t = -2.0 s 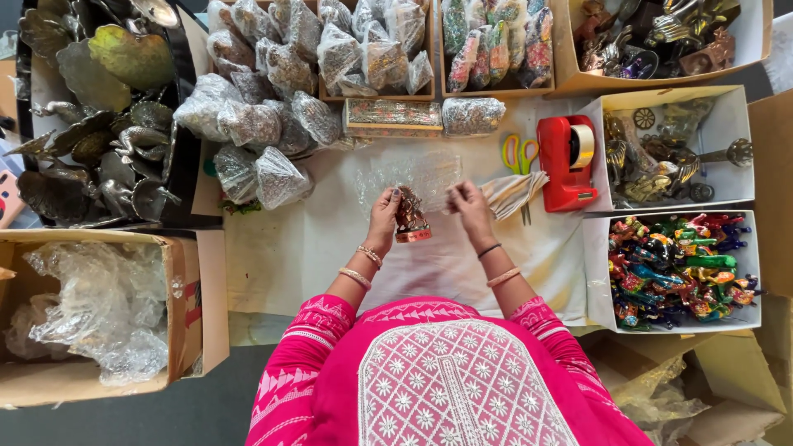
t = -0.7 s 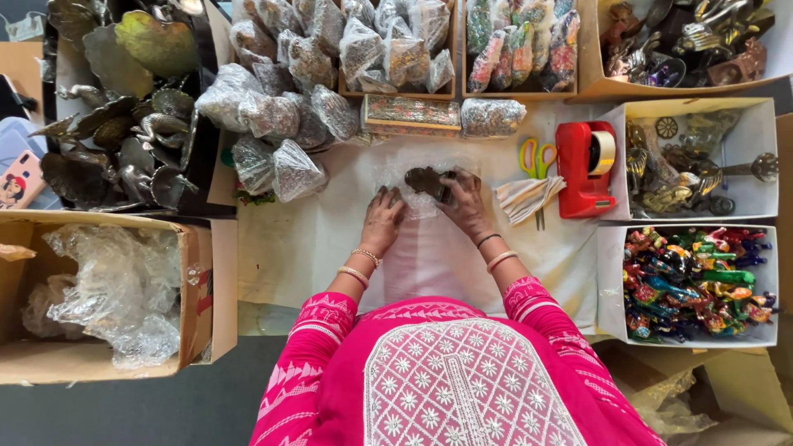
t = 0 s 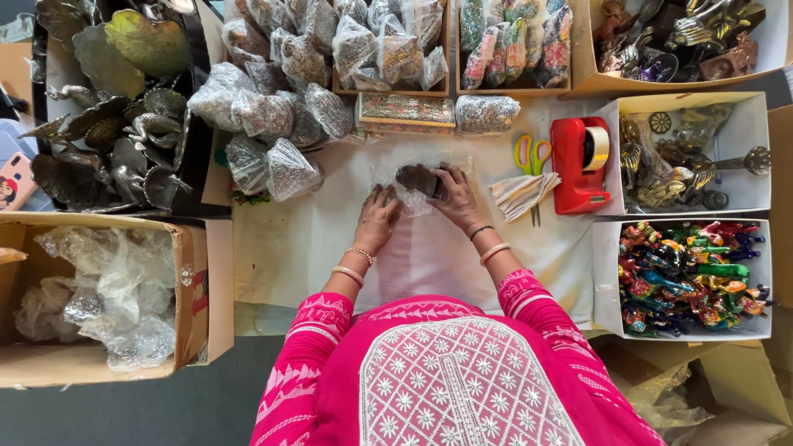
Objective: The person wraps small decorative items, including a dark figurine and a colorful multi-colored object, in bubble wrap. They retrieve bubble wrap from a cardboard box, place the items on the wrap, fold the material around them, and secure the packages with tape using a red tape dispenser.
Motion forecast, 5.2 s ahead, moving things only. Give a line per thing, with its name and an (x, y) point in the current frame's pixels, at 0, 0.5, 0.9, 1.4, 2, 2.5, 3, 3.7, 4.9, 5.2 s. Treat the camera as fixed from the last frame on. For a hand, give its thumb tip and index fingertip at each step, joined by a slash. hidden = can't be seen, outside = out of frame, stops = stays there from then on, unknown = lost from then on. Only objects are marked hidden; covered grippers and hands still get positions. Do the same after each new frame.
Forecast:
clear bubble wrap sheet: (419, 183) (422, 183) (420, 184) (430, 188) (433, 187) (430, 185) (431, 182) (433, 178) stops
left hand: (396, 214)/(399, 202) (397, 216)/(401, 203) (382, 187)/(356, 169) (398, 177)/(394, 179) (425, 197)/(423, 173) (400, 196)/(404, 169) (413, 211)/(418, 206) (419, 186)/(414, 177) (414, 201)/(426, 188) (418, 199)/(427, 189)
right hand: (431, 202)/(432, 170) (437, 205)/(432, 171) (438, 206)/(436, 164) (438, 207)/(436, 166) (437, 208)/(437, 167) (430, 197)/(425, 174) (430, 196)/(424, 175) (431, 190)/(430, 178) (421, 178)/(419, 175) (428, 192)/(421, 182)

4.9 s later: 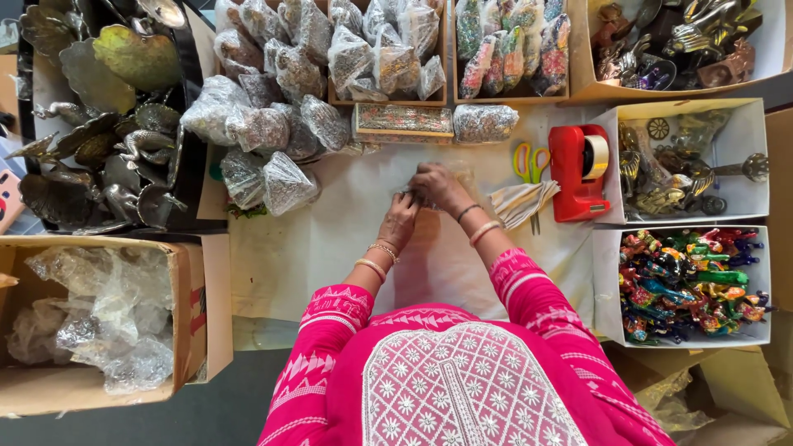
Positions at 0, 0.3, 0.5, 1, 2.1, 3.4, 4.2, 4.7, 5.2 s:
left hand: (410, 210)/(422, 196) (413, 208)/(422, 198) (413, 208)/(421, 200) (408, 211)/(425, 185) (415, 206)/(431, 193) (428, 205)/(430, 196) (424, 206)/(426, 192) (412, 212)/(418, 188) (423, 231)/(428, 200)
right hand: (416, 187)/(414, 185) (424, 202)/(416, 191) (427, 205)/(420, 194) (451, 175)/(450, 162) (437, 206)/(440, 199) (436, 205)/(441, 198) (432, 203)/(426, 192) (431, 203)/(426, 200) (433, 201)/(421, 191)

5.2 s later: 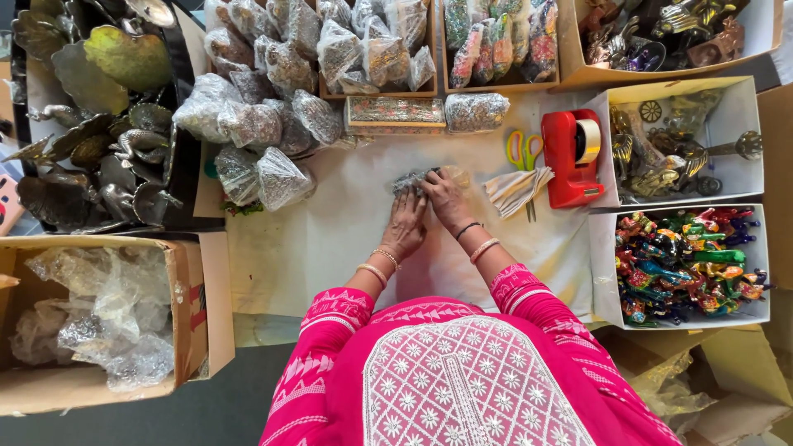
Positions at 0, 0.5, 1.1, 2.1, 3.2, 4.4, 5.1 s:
left hand: (419, 222)/(422, 191) (409, 199)/(410, 183) (413, 197)/(412, 190) (406, 202)/(414, 186) (407, 205)/(416, 182) (407, 206)/(416, 188) (410, 213)/(413, 188)
right hand: (428, 191)/(416, 182) (429, 190)/(420, 187) (421, 194)/(418, 177) (431, 192)/(421, 186) (590, 172)/(594, 171) (563, 207)/(563, 208) (417, 180)/(418, 174)

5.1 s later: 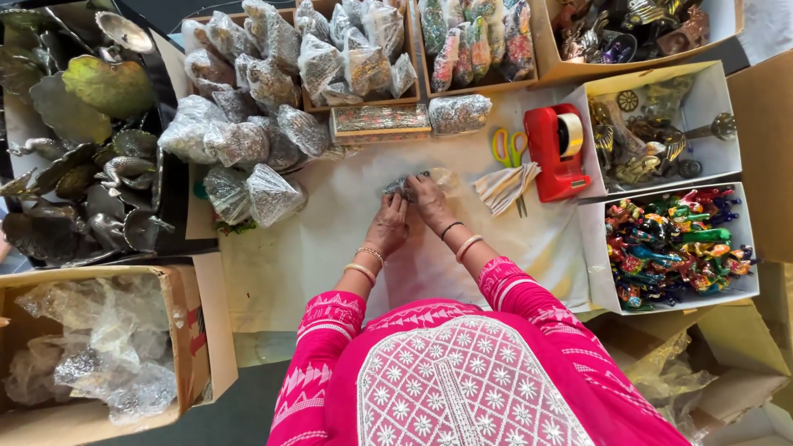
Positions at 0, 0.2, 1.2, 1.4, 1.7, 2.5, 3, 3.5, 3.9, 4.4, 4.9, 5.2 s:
small copper-brown figurine: (406, 187) (405, 187) (405, 191) (408, 192) (419, 189) (429, 182) (421, 187) stops
clear bubble wrap sheet: (411, 185) (410, 184) (407, 188) (410, 190) (423, 189) (430, 182) (431, 185) stops
left hand: (404, 222)/(405, 197) (404, 223)/(406, 201) (402, 219)/(403, 193) (399, 220)/(402, 193) (389, 193)/(395, 181) (430, 197)/(431, 187) (433, 203)/(429, 187) (429, 198)/(428, 183) (434, 202)/(428, 182) (424, 198)/(427, 179) (423, 199)/(427, 188) (419, 199)/(429, 187)
right hand: (408, 189)/(409, 183) (406, 190)/(408, 185) (414, 191)/(416, 180) (410, 193)/(419, 179) (453, 189)/(460, 179) (437, 185)/(440, 182) (451, 185)/(448, 169) (437, 195)/(433, 179) (438, 187)/(436, 182) (430, 203)/(426, 186) (427, 211)/(425, 193) (444, 196)/(446, 187)

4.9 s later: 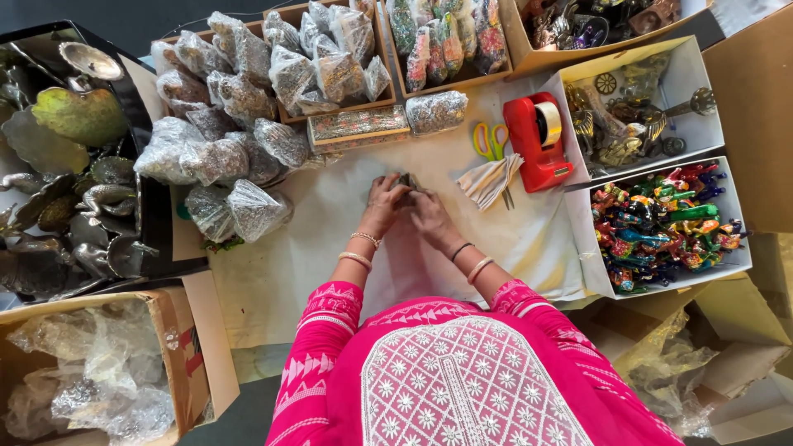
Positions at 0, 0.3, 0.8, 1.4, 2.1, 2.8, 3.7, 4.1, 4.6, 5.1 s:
small copper-brown figurine: (404, 188) (404, 190) (404, 188) (402, 189) (396, 192) (391, 187) (377, 199) (297, 170) (221, 130) (219, 134)
clear bubble wrap sheet: (404, 188) (407, 190) (404, 188) (403, 189) (396, 192) (391, 187) (377, 199) (297, 170) (221, 130) (219, 134)
left hand: (406, 201)/(408, 189) (402, 201)/(410, 188) (402, 200)/(411, 188) (399, 213)/(409, 188) (380, 195)/(383, 176) (389, 200)/(391, 187) (375, 202)/(376, 196) (301, 175)/(300, 167) (230, 133)/(220, 131) (228, 137)/(213, 136)
right hand: (410, 212)/(407, 194) (426, 196)/(428, 186) (414, 195)/(419, 182) (424, 199)/(420, 192) (412, 211)/(405, 191) (411, 191)/(401, 192) (409, 197)/(397, 195) (430, 212)/(428, 199) stops

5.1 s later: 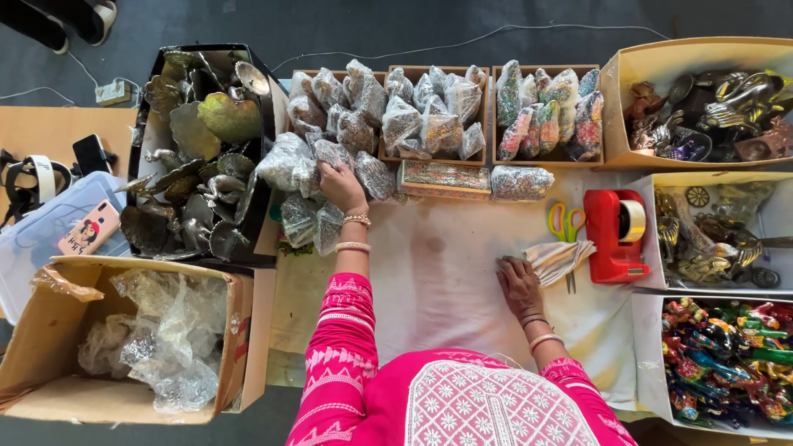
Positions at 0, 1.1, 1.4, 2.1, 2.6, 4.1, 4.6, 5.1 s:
small copper-brown figurine: (332, 157) (310, 116) (309, 112) (286, 105) (305, 100) (305, 110) (309, 112) (312, 114)
clear bubble wrap sheet: (332, 157) (310, 116) (309, 112) (286, 105) (305, 100) (305, 110) (309, 112) (312, 114)
left hand: (339, 162)/(327, 158) (321, 129)/(319, 122) (323, 136)/(311, 111) (278, 106)/(275, 92) (297, 99)/(295, 83) (294, 103)/(289, 95) (299, 115)/(297, 110) (295, 112)/(287, 98)

